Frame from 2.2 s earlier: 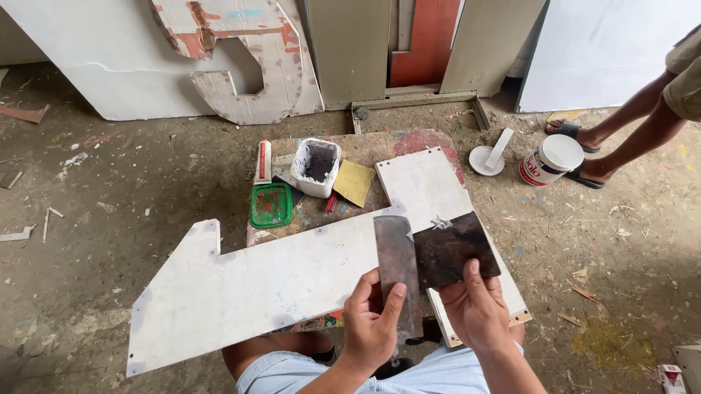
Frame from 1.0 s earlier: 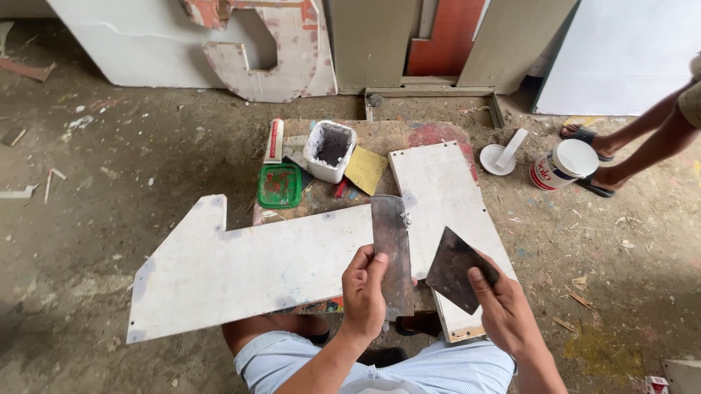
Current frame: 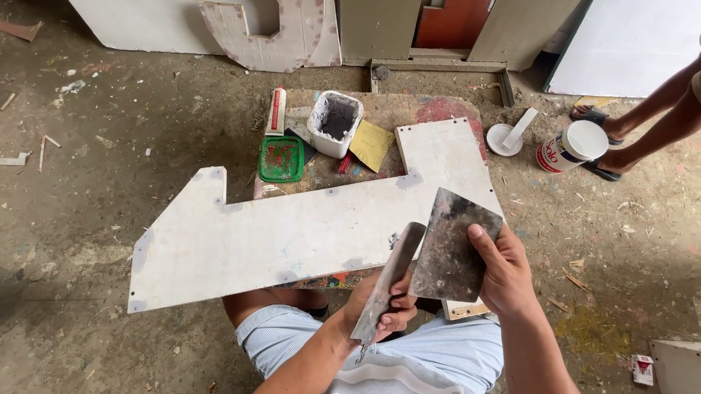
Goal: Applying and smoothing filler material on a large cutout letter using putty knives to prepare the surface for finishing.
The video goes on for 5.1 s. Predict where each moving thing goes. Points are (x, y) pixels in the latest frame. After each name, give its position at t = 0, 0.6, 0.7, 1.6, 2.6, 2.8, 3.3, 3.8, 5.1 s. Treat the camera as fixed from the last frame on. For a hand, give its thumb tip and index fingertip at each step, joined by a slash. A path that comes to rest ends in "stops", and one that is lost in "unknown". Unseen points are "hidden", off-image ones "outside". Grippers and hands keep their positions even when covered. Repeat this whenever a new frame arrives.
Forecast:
long narrow metal putty blade: (390, 280) (386, 276) (395, 272) (451, 282) (312, 231) (309, 234) (311, 230) (313, 228) (390, 242)
wide rectangular metal scraper: (455, 246) (473, 254) (471, 251) hidden (307, 153) (288, 148) (276, 147) (274, 150) (511, 255)
left hand: (404, 278)/(394, 293) (386, 250)/(399, 266) (384, 249)/(394, 261) (437, 255)/(442, 264) (312, 209)/(312, 222) (309, 211)/(315, 222) (311, 210)/(316, 222) (312, 210)/(318, 221) (383, 223)/(382, 218)
right hand: (476, 231)/(470, 231) (496, 243)/(489, 243) (495, 246)/(488, 245) (470, 238)/(456, 262) (304, 158)/(314, 156) (286, 157)/(289, 147) (277, 149)/(277, 142) (276, 152)/(273, 147) (511, 262)/(511, 240)

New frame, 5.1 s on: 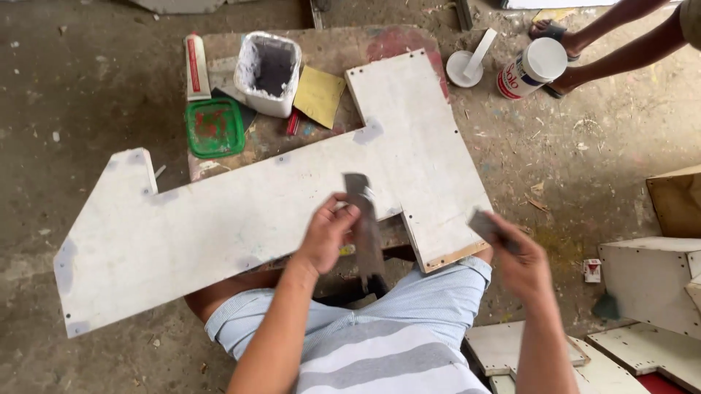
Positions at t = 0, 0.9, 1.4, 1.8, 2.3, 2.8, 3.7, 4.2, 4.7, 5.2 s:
long narrow metal putty blade: (365, 227) (433, 270) (400, 255) (342, 269) (289, 256) (378, 274) (386, 235) (386, 237) (384, 241) (395, 253)
wide rectangular metal scraper: (493, 231) (462, 222) (497, 229) (361, 216) (304, 204) (404, 225) (423, 227) (419, 239) (410, 245) (446, 227)
left hand: (356, 206)/(354, 200) (420, 244)/(419, 239) (387, 233)/(388, 227) (333, 246)/(336, 241) (271, 241)/(279, 227) (373, 247)/(379, 239) (390, 242)/(383, 222) (392, 246)/(388, 226) (391, 249)/(386, 228) (398, 257)/(400, 238)
right hand: (492, 238)/(492, 215) (465, 242)/(446, 230) (510, 236)/(520, 224) (417, 255)/(418, 233) (413, 268)/(411, 250) (427, 253)/(404, 236) (432, 242)/(414, 209) (433, 256)/(405, 216) (427, 258)/(403, 223) (462, 257)/(428, 232)

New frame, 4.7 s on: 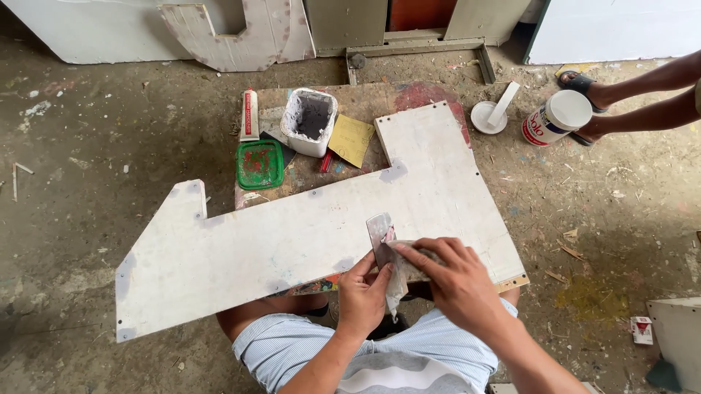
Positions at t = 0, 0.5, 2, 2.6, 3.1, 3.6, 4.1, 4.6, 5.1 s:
long narrow metal putty blade: (387, 256) (397, 267) (410, 255) (413, 277) (417, 266) (407, 257) (393, 245) (396, 248) (396, 255)
wide rectangular metal scraper: (410, 258) (441, 239) (448, 270) (450, 270) (475, 235) (456, 289) (418, 255) (418, 251) (430, 241)
left hand: (393, 264)/(388, 244) (400, 271)/(401, 253) (418, 271)/(420, 242) (421, 283)/(430, 255) (410, 260)/(414, 255) (403, 250)/(405, 252) (397, 245)/(391, 255) (397, 249)/(393, 257) (396, 252)/(393, 259)
right hand: (427, 270)/(401, 238) (460, 267)/(424, 244) (461, 247)/(457, 241) (460, 244)/(455, 244) (500, 241)/(487, 219) (447, 269)/(428, 248) (431, 265)/(411, 231) (431, 266)/(409, 230) (420, 268)/(404, 236)

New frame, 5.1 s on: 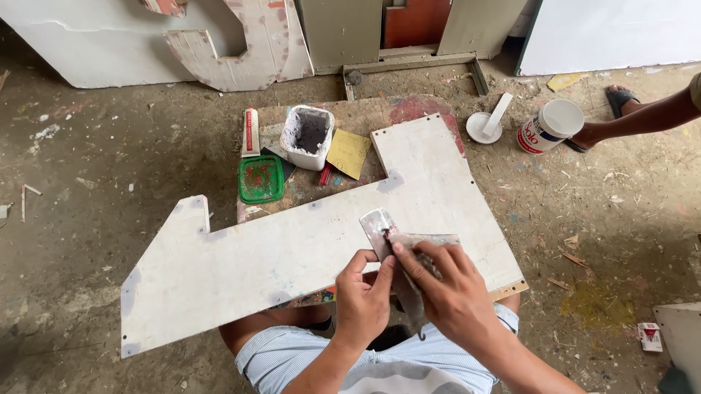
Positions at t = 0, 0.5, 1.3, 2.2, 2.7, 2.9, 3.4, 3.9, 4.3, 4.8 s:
long narrow metal putty blade: (393, 263) (390, 263) (399, 268) (405, 271) (414, 287) (410, 285) (409, 286) (418, 294) (413, 294) (410, 298)
wide rectangular metal scraper: (425, 247) (429, 260) (442, 252) (451, 255) (472, 281) (473, 282) (473, 258) (453, 233) (456, 230) (462, 231)
left hand: (393, 260)/(391, 267) (389, 261)/(387, 270) (399, 261)/(398, 269) (403, 264)/(401, 271) (409, 279)/(408, 286) (407, 280)/(402, 290) (401, 273)/(405, 277) (407, 272)/(408, 276) (402, 274)/(403, 278) (400, 276)/(398, 282)
right hand: (416, 275)/(400, 243) (429, 284)/(403, 251) (431, 279)/(410, 244) (437, 285)/(414, 249) (461, 257)/(463, 256) (456, 254)/(465, 255) (478, 261)/(472, 252) (457, 268)/(434, 262) (462, 268)/(434, 262) (471, 267)/(437, 264)

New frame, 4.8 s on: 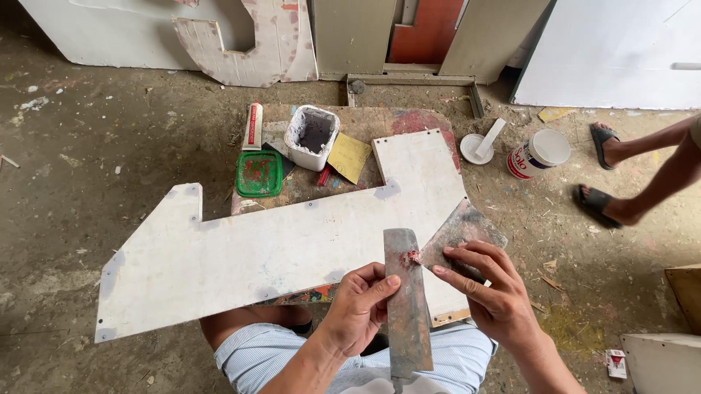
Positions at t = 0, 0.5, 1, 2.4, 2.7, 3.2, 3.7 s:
long narrow metal putty blade: (407, 300) (412, 280) (402, 275) (387, 262) (384, 260) (385, 267) (392, 279)
wide rectangular metal scraper: (463, 239) (455, 263) (455, 287) (412, 270) (414, 268) (420, 265) (438, 247)
left hand: (399, 278)/(397, 283) (403, 273)/(404, 274) (395, 270)/(395, 277) (392, 266)/(396, 252) (389, 266)/(394, 256) (390, 271)/(392, 253) (395, 277)/(405, 264)
right hand: (469, 274)/(438, 267) (465, 270)/(468, 252) (464, 265)/(457, 270) (427, 277)/(399, 238) (432, 278)/(400, 242) (426, 281)/(396, 249) (439, 269)/(419, 253)

